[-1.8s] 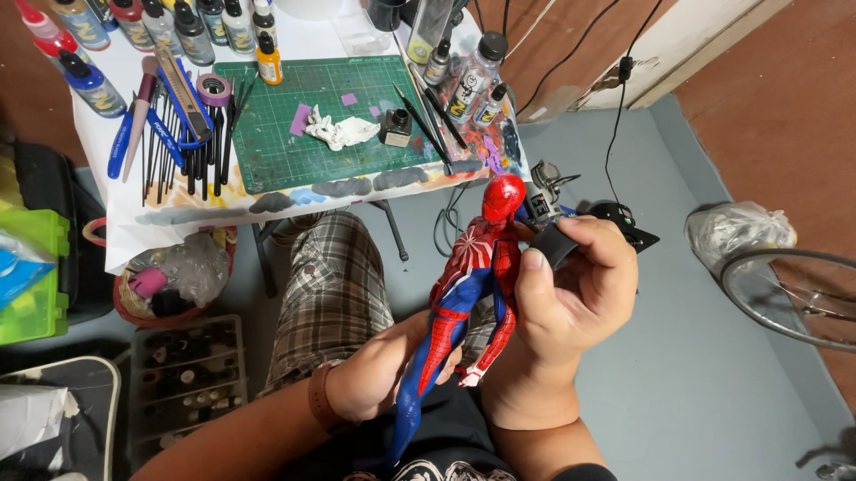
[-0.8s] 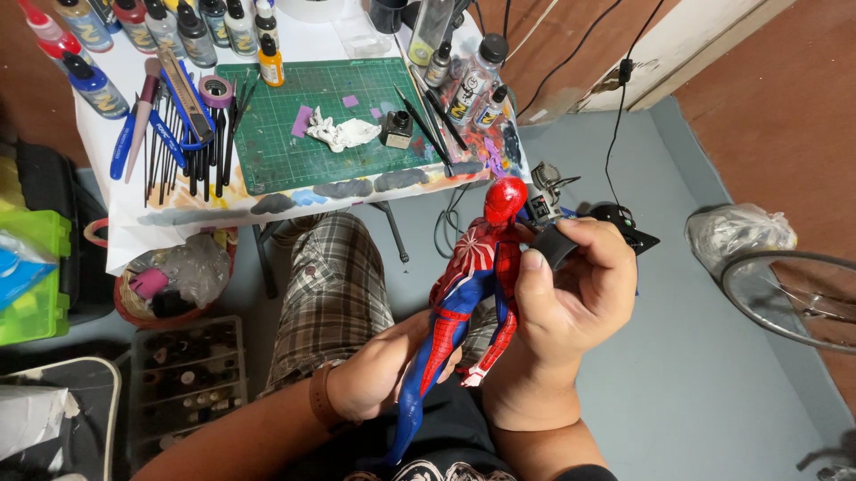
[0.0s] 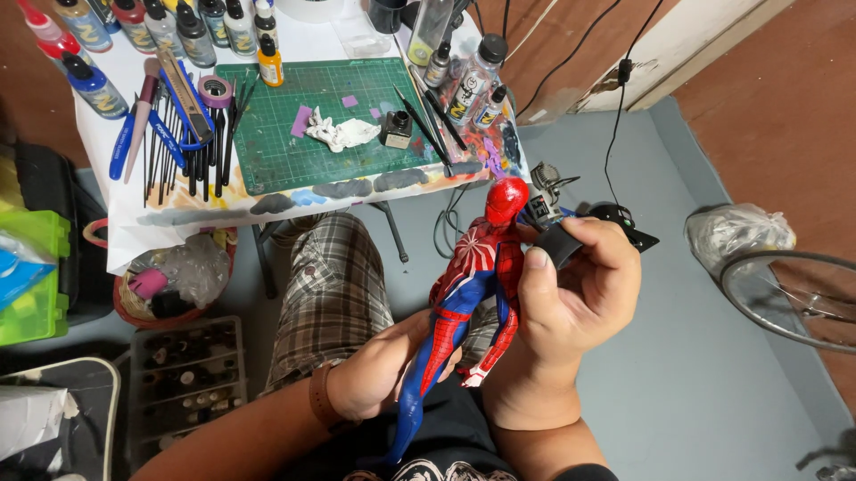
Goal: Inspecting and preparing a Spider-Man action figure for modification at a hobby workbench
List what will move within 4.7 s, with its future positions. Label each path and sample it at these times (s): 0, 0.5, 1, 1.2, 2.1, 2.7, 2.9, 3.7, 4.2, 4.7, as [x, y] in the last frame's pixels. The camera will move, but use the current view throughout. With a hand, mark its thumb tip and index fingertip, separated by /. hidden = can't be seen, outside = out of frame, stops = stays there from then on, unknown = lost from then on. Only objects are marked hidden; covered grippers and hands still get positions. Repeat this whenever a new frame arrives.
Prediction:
black bottle cap with applicator brush: [556, 243] [562, 244] [569, 248] [573, 263] [558, 270] [561, 267] [563, 267] [572, 268] [581, 265] [600, 297]
left hand: [432, 311]/[447, 349] [432, 312]/[444, 351] [432, 313]/[445, 354] [426, 316]/[454, 334] [421, 314]/[448, 304] [421, 313]/[450, 308] [421, 315]/[447, 302] [423, 318]/[450, 305] stops
right hand: [538, 251]/[576, 232] [543, 250]/[580, 233] [550, 255]/[584, 235] [553, 269]/[587, 247] [537, 275]/[571, 253] [538, 271]/[574, 251] [540, 272]/[577, 252] [552, 272]/[587, 253] [561, 270]/[597, 251] [591, 318]/[624, 290]

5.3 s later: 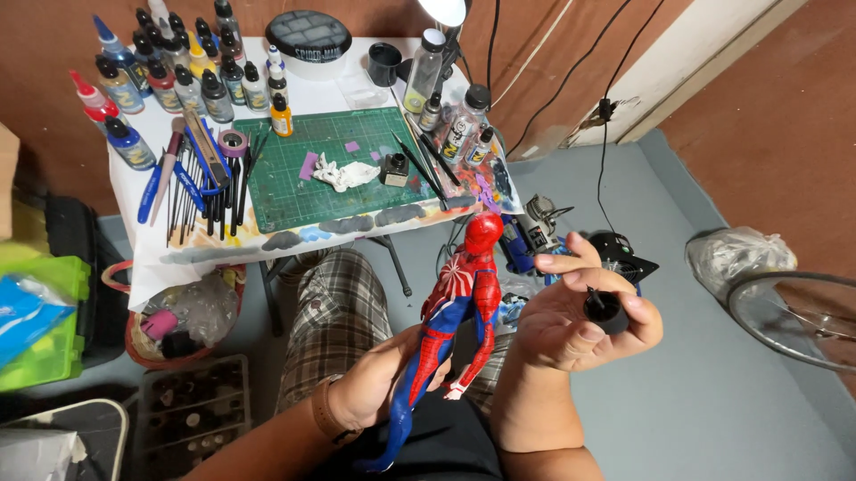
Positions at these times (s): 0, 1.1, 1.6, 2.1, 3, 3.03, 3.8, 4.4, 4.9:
Spider-Man action figure: [445, 318] [329, 259] [326, 262] [366, 285] [379, 297] [378, 297] [366, 301] [388, 304] [397, 310]
black bottle cap with applicator brush: [605, 313] [407, 156] [416, 149] [509, 254] [519, 278] [520, 278] [528, 282] [528, 288] [499, 278]
left hand: [425, 332]/[433, 363] [322, 286]/[345, 292] [323, 287]/[340, 305] [364, 312]/[392, 329] [377, 335]/[405, 351] [371, 332]/[403, 353] [369, 340]/[396, 362] [374, 322]/[384, 366] [386, 340]/[405, 347]
right hand: [599, 328]/[626, 302] [396, 166]/[398, 148] [405, 157]/[410, 141] [491, 266]/[519, 236] [497, 287]/[536, 260] [496, 286]/[536, 260] [506, 292]/[541, 265] [506, 299]/[542, 270] [481, 289]/[512, 260]

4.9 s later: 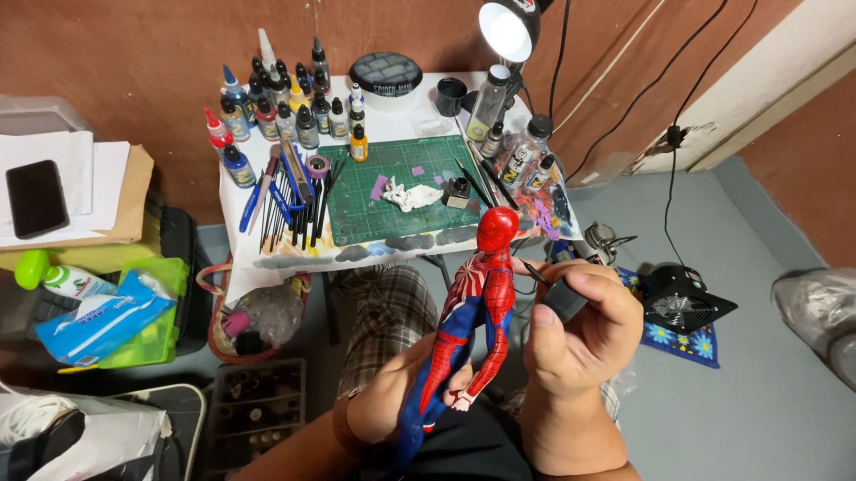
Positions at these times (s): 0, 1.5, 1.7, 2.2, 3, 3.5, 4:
left hand: [447, 353]/[464, 361] [433, 348]/[453, 332] stops

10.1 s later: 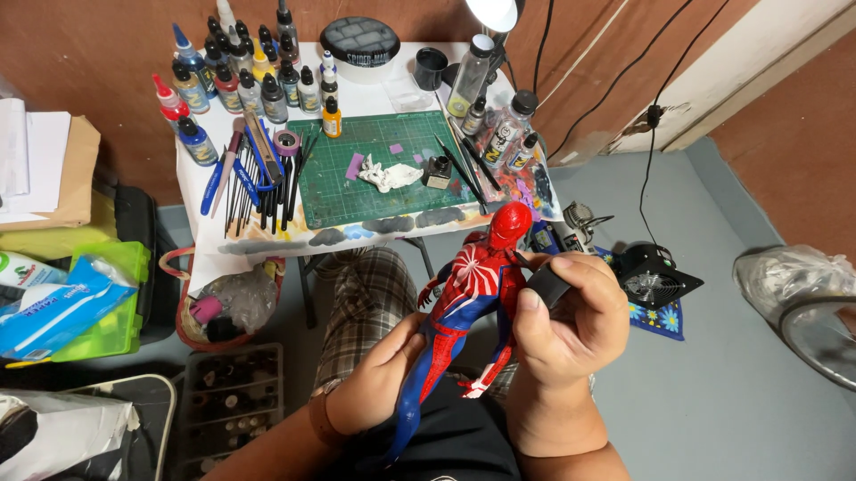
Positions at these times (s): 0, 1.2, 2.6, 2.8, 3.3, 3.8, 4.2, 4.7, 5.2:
Spider-Man action figure: [457, 314] [459, 314] [459, 316] [460, 315] [459, 316] [459, 306] stops
black bottle cap with applicator brush: [547, 285] [546, 283] [546, 283] [546, 283] [547, 284] [557, 273] [549, 253] [550, 253] [558, 249]
left hand: [420, 335]/[444, 319] [420, 334]/[446, 316] [422, 334]/[445, 317] [421, 336]/[444, 318] [421, 334]/[445, 316] [422, 331]/[446, 316] [427, 328]/[444, 346] [427, 326]/[447, 344] [425, 333]/[449, 328]
right hand: [526, 289]/[560, 268] [525, 290]/[558, 266] [527, 289]/[560, 266] [527, 290]/[559, 267] [527, 289]/[559, 265] [540, 280]/[571, 258] [536, 262]/[562, 239] [536, 262]/[562, 239] [544, 254]/[564, 235]

